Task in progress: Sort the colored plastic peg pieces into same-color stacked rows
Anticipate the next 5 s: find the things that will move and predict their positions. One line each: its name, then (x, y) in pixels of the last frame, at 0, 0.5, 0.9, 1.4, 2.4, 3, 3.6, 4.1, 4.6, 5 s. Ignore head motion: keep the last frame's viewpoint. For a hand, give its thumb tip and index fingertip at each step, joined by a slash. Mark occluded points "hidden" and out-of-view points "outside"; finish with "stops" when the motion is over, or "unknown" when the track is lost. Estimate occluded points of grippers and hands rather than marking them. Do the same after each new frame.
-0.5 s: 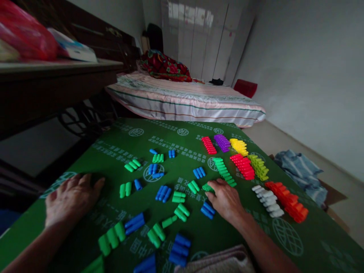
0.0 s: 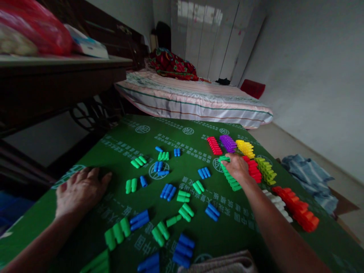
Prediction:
green two-peg piece: (198, 187) (198, 187) (198, 187) (198, 187) (201, 186) (212, 185) (227, 165) stops
right hand: (223, 161)/(225, 156) (223, 162)/(226, 158) (223, 162)/(226, 157) (225, 158)/(228, 157) (206, 190)/(200, 188) (214, 188)/(211, 179) (228, 169)/(231, 156) (228, 169)/(232, 156) (229, 167)/(233, 157) (194, 191)/(194, 186)

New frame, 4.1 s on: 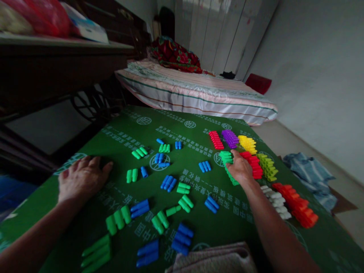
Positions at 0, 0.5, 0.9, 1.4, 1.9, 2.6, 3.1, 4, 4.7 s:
green two-peg piece: (183, 188) (183, 188) (183, 188) (183, 186) (232, 167) stops
right hand: (228, 163)/(233, 151) (229, 162)/(234, 152) (193, 183)/(193, 179) (183, 191)/(184, 187) (233, 172)/(231, 162) (232, 170)/(233, 158) (233, 168)/(235, 160) (235, 169)/(236, 164) (214, 212)/(210, 204)

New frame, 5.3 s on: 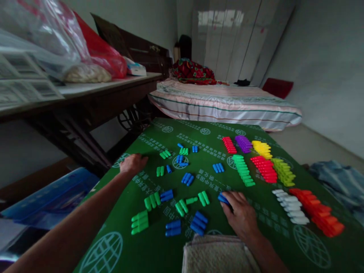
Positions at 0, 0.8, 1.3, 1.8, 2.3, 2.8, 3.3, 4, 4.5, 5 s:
green two-peg piece: (204, 198) (204, 198) (204, 198) (206, 198) (208, 203) (213, 196) (224, 197) (248, 173) stops
left hand: (148, 158)/(144, 160) (188, 156)/(184, 154) (192, 163)/(192, 164) (203, 205)/(208, 196) (209, 208)/(205, 202) (217, 199)/(211, 201) (226, 202)/(221, 201) (220, 211)/(220, 219) stops
right hand: (224, 201)/(221, 194) (225, 201)/(220, 194) (226, 202)/(221, 196) (229, 201)/(222, 195) (226, 202)/(221, 197) (220, 206)/(213, 195) (232, 207)/(225, 195) (246, 176)/(252, 167) stops

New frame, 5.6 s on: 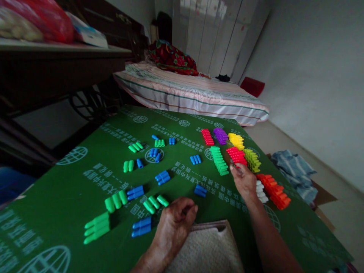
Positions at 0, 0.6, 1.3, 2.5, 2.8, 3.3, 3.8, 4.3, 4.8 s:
green two-peg piece: (222, 166) (222, 166) (222, 166) (222, 166) (222, 166) (222, 166) (221, 165) (225, 184) (224, 187)
single green peg: (163, 200) (163, 200) (163, 200) (163, 200) (163, 200) (167, 206) (171, 202) (175, 198) (181, 194)
left hand: (195, 207)/(196, 215) (196, 208)/(197, 216) (196, 218)/(199, 224) (158, 219)/(160, 202) (158, 213)/(162, 199) (162, 209)/(169, 201) (165, 205)/(168, 206) (170, 202)/(172, 200) (177, 197)/(178, 198)
right hand: (232, 167)/(233, 165) (231, 172)/(232, 169) (231, 180)/(232, 174) (230, 181)/(231, 174) (229, 179)/(230, 173) (228, 176)/(229, 169) (221, 167)/(225, 160) (225, 187)/(228, 177) (223, 191)/(226, 181)

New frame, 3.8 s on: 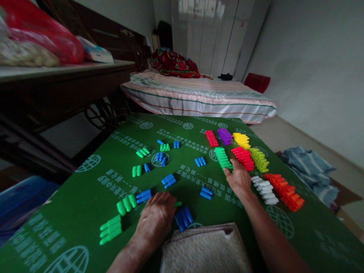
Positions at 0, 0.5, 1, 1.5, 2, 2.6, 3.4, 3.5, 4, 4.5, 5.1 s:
green two-peg piece: (227, 165) (231, 185) (230, 188) (229, 190) (229, 190) (229, 190) (229, 190) (229, 190) (229, 190) (230, 188) (229, 169)
single green peg: (177, 204) (181, 200) (187, 196) (201, 193) (201, 199) (226, 164) stops
left hand: (172, 207)/(176, 208) (177, 204)/(179, 202) (183, 199)/(185, 200) (203, 198)/(200, 204) (204, 203)/(202, 209) (193, 214)/(196, 218) (195, 215)/(197, 218) (195, 215)/(198, 218) (194, 213)/(198, 216) (196, 215)/(200, 219) (196, 217)/(199, 220)
right hand: (227, 168)/(231, 160) (231, 188)/(234, 177) (229, 192)/(232, 181) (209, 205)/(205, 189) (207, 212)/(199, 196) (226, 167)/(234, 156) (226, 167)/(233, 156) (225, 167)/(233, 156) (232, 173)/(236, 168) (231, 192)/(231, 184) (229, 172)/(234, 162)

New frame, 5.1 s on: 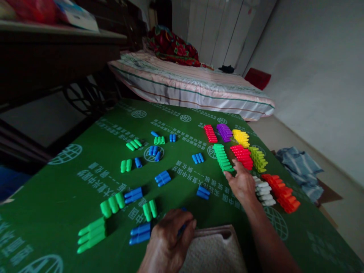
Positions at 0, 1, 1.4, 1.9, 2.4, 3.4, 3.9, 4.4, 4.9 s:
left hand: (193, 222)/(196, 225) (194, 223)/(197, 224) (196, 223)/(199, 227) (177, 219)/(179, 216) (106, 201)/(108, 197) (102, 187)/(104, 184) (104, 190)/(105, 188) (115, 213)/(112, 205) (114, 220)/(112, 207)
right hand: (227, 171)/(232, 161) (233, 168)/(238, 161) (236, 179)/(237, 175) (228, 202)/(224, 197) (224, 206)/(219, 201) (214, 207)/(211, 200) (209, 210)/(206, 203) (205, 209)/(203, 201) (202, 210)/(202, 200)

